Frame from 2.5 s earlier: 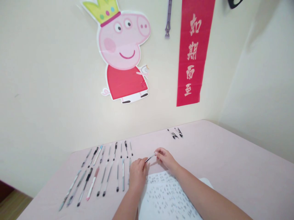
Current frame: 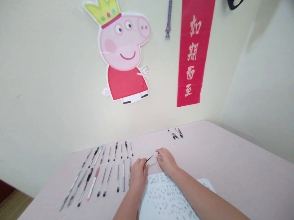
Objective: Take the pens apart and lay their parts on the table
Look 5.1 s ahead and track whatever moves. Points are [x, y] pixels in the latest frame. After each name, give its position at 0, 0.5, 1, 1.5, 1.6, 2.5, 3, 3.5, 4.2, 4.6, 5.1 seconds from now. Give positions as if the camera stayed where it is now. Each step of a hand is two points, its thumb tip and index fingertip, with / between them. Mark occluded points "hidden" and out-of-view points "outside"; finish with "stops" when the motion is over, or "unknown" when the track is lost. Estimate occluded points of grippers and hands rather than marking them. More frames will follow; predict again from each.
thin black ink refill: [149, 158] [150, 159] [149, 159] [148, 159] [148, 159] [147, 157] [148, 158] [154, 149] [160, 148] [159, 154] [156, 155]
right hand: [159, 157]/[155, 153] [155, 159]/[151, 156] [155, 157]/[153, 157] [158, 156]/[155, 156] [157, 158]/[154, 159] [155, 162]/[149, 159] [153, 166]/[145, 160] [158, 156]/[152, 150] [163, 151]/[160, 148] [162, 154]/[159, 155] [155, 163]/[155, 156]

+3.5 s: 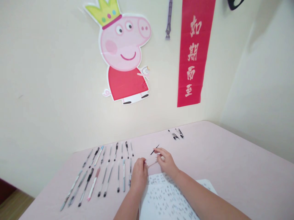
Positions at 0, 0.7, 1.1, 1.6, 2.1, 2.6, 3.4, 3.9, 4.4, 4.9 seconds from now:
thin black ink refill: [155, 150] [160, 149] [159, 154] [156, 155] stops
left hand: [145, 164]/[146, 162] [144, 166]/[148, 162] [146, 167]/[149, 163] [146, 166]/[150, 163] [147, 166]/[151, 163] [147, 166]/[151, 163] [145, 163]/[143, 157] [145, 162]/[142, 156] [146, 163]/[146, 160] [145, 162]/[145, 161]
right hand: [158, 156]/[153, 150] [164, 152]/[161, 149] [163, 155]/[159, 155] [156, 164]/[156, 157] [157, 157]/[154, 156] [151, 161]/[150, 159] [151, 160]/[153, 159] [152, 163]/[151, 159] [152, 157]/[153, 157] [153, 157]/[154, 156]

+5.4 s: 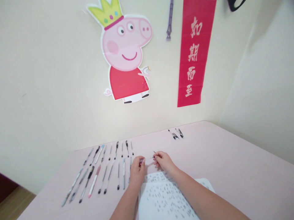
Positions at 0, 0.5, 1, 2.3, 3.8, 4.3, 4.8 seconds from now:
clear pen barrel: [142, 161] [142, 161] [143, 164] [148, 166] hidden hidden hidden
left hand: [144, 161]/[145, 160] [144, 160]/[144, 159] [145, 165]/[146, 162] [149, 168]/[151, 165] [147, 167]/[147, 158] [147, 168]/[148, 160] [148, 168]/[149, 161]
right hand: [155, 157]/[153, 157] [156, 156]/[154, 157] [158, 158]/[156, 160] [158, 158]/[157, 159] [155, 162]/[151, 154] [157, 159]/[152, 152] [165, 143]/[160, 137]

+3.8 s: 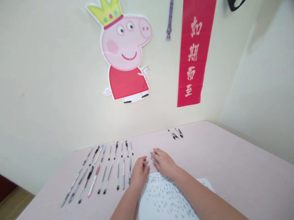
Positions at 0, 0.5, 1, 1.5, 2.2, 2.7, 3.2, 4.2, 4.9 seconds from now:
thin black ink refill: [156, 153] hidden hidden hidden hidden [166, 134] stops
left hand: [147, 167]/[147, 158] [147, 168]/[148, 160] [148, 168]/[149, 161] [148, 168]/[149, 161] [148, 168]/[149, 161] [148, 167]/[149, 167] [147, 168]/[149, 169] [146, 175]/[150, 169] [148, 177]/[150, 175]
right hand: [155, 162]/[151, 154] [157, 158]/[152, 152] [165, 143]/[160, 137] [164, 138]/[161, 132] [162, 137]/[161, 133] [155, 164]/[155, 163] [154, 167]/[155, 170] [151, 170]/[150, 172] [145, 157]/[142, 159]

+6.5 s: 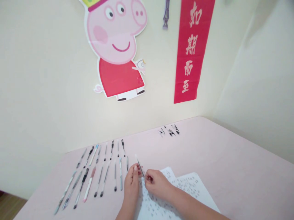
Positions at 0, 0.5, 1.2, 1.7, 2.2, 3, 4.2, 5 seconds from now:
slim gray pen with black end: [141, 168] [137, 172] [151, 163] [151, 163] [151, 164] [150, 165] [140, 162] [139, 164]
left hand: [137, 166]/[139, 165] [136, 162]/[139, 160] [150, 167]/[152, 168] [150, 168]/[153, 166] [150, 169]/[152, 166] [147, 169]/[149, 168] [134, 160]/[135, 159] [146, 163]/[146, 162]
right hand: [149, 183]/[146, 185] [146, 179]/[147, 182] [152, 160]/[152, 162] [152, 161]/[151, 163] [152, 162]/[151, 164] [156, 165]/[153, 164] [154, 161]/[153, 170] [153, 162]/[154, 170]

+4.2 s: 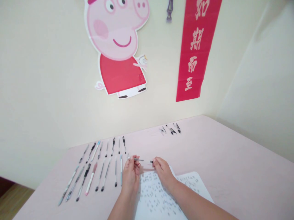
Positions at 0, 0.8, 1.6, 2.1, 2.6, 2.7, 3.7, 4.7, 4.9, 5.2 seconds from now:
left hand: [134, 157]/[135, 156] [146, 161]/[146, 160] [145, 161]/[145, 160] stops

